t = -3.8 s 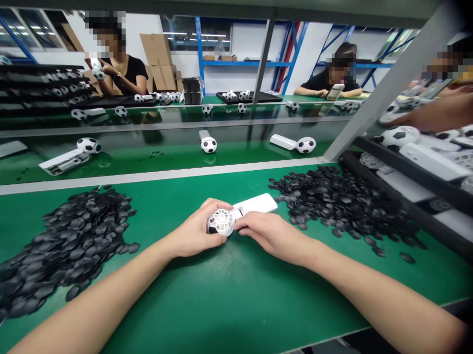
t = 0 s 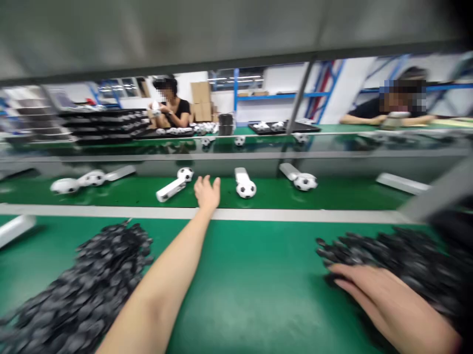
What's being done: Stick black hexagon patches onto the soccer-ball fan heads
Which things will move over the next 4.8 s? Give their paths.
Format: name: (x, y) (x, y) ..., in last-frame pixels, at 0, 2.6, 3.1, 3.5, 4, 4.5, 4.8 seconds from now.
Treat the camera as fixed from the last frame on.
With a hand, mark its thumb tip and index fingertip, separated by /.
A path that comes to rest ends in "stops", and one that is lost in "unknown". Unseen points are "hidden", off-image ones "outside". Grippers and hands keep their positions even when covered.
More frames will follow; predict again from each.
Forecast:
white soccer-ball handheld fan: hidden hidden hidden hidden (269, 328) (272, 295) (277, 291)
black hexagon patch: hidden hidden hidden (304, 303) (318, 276) (301, 324) (289, 315)

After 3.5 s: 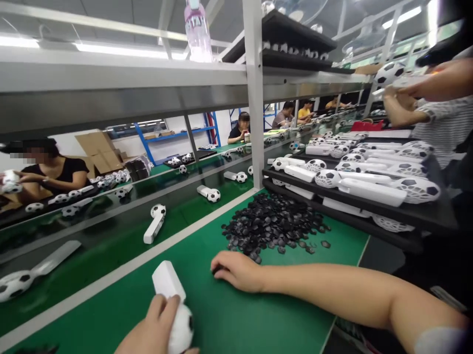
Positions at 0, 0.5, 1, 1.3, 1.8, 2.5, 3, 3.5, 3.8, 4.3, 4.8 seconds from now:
white soccer-ball handheld fan: hidden (190, 306) (190, 283) (193, 279) (196, 277) (191, 287) (189, 280) (189, 281) (189, 282) (191, 280) (193, 283)
black hexagon patch: (214, 272) (211, 249) (204, 284) (201, 286) (203, 285) (200, 293) (192, 294) (192, 294) (192, 294) (192, 294) hidden
black hexagon patch: hidden hidden hidden hidden hidden (226, 237) (211, 263) (206, 284) (207, 285) (208, 288) (204, 303)
right hand: (215, 274)/(212, 272) (213, 252)/(210, 255) (207, 285)/(208, 286) (204, 285)/(207, 285) (204, 285)/(199, 262) (227, 238)/(228, 239) (215, 263)/(213, 266) (209, 282)/(207, 285) (209, 283)/(211, 285) (206, 287)/(198, 265) (227, 238)/(225, 240)

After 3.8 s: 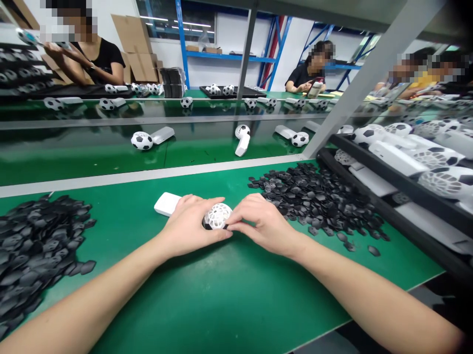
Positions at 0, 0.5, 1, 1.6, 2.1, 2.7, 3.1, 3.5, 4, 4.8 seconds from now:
white soccer-ball handheld fan: (207, 214) (209, 214) (210, 217) (215, 211) (215, 207) (213, 206) (214, 205) (215, 205) (217, 205) (223, 211)
black hexagon patch: (226, 227) (224, 229) (216, 238) (207, 234) (205, 228) (206, 227) hidden hidden hidden hidden
black hexagon patch: hidden hidden hidden (247, 195) (234, 214) (221, 227) (221, 226) (219, 225) (210, 225) (203, 226)
black hexagon patch: hidden hidden hidden hidden hidden hidden hidden (251, 202) (245, 200) (227, 218)
left hand: (232, 234)/(224, 200) (230, 235)/(226, 206) (226, 248)/(229, 213) (217, 243)/(231, 213) (215, 237)/(231, 209) (228, 239)/(232, 210) (225, 233)/(229, 210) (225, 233)/(225, 207) (224, 235)/(222, 206) (221, 233)/(224, 211)
right hand: (229, 226)/(230, 229) (224, 228)/(220, 204) (254, 191)/(250, 193) (251, 198)/(242, 195) (240, 212)/(232, 214) (225, 229)/(228, 229) (222, 228)/(230, 225) (251, 198)/(251, 200) (249, 202)/(244, 202) (231, 219)/(227, 219)

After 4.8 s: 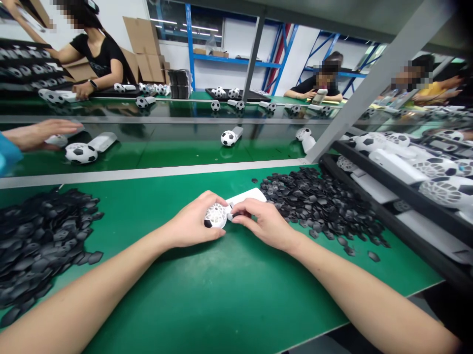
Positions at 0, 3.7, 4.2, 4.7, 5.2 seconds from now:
white soccer-ball handheld fan: (228, 209) (223, 208) (227, 130) (234, 136) (289, 137)
left hand: (224, 231)/(228, 209) (209, 231)/(217, 199) (231, 138)/(219, 130) (235, 149)/(225, 132) (241, 197)/(247, 180)
right hand: (234, 218)/(231, 217) (275, 217)/(271, 199) (264, 221)/(257, 220) (271, 219)/(264, 219) (258, 223)/(246, 216)

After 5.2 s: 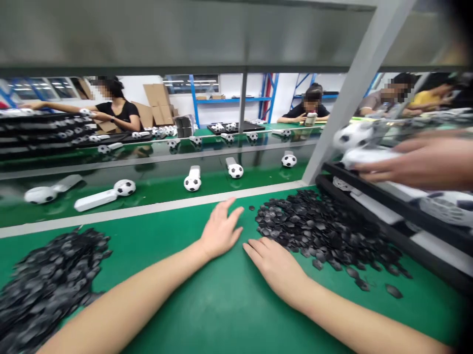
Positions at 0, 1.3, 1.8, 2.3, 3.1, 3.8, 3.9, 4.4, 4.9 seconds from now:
white soccer-ball handheld fan: (52, 190) (75, 188) (82, 190) (160, 203) (207, 247) (207, 251) (206, 251) (209, 251) (208, 240)
black hexagon patch: hidden hidden hidden hidden (239, 227) (220, 257) (218, 256) (221, 256) (206, 251)
left hand: (239, 227)/(242, 209) (87, 190)/(77, 184) (101, 192)/(90, 190) (175, 210)/(167, 199) (214, 276)/(208, 242) (226, 265)/(220, 232) (226, 263)/(221, 234) (218, 260)/(220, 228) (198, 245)/(220, 229)

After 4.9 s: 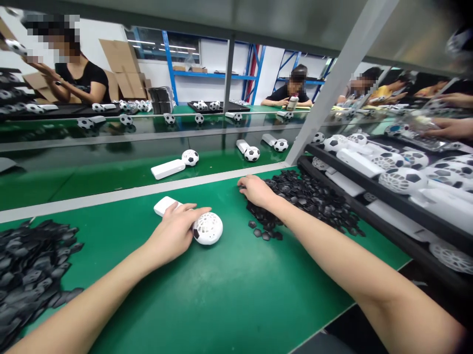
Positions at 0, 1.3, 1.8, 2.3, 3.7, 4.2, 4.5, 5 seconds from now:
white soccer-ball handheld fan: (197, 222) (197, 225) (203, 219) (204, 219) (204, 218) (213, 222) stops
black hexagon patch: (240, 187) (209, 240) (200, 239) hidden hidden hidden hidden hidden
black hexagon patch: hidden hidden (251, 224) (231, 221) (206, 237) (194, 240) (193, 240) hidden
black hexagon patch: hidden hidden hidden hidden (246, 206) (219, 226) (214, 237) (210, 236)
left hand: (186, 229)/(209, 211) (219, 248)/(214, 215) (214, 245)/(220, 216) (212, 249)/(220, 218) (205, 245)/(211, 218) (207, 245)/(215, 224) (205, 246)/(214, 226) (208, 242)/(215, 225)
right hand: (242, 191)/(239, 190) (222, 226)/(218, 216) (256, 227)/(252, 228) (232, 222)/(229, 224) (246, 205)/(245, 205) (224, 229)/(217, 228) (218, 237)/(216, 239) (214, 234)/(214, 238)

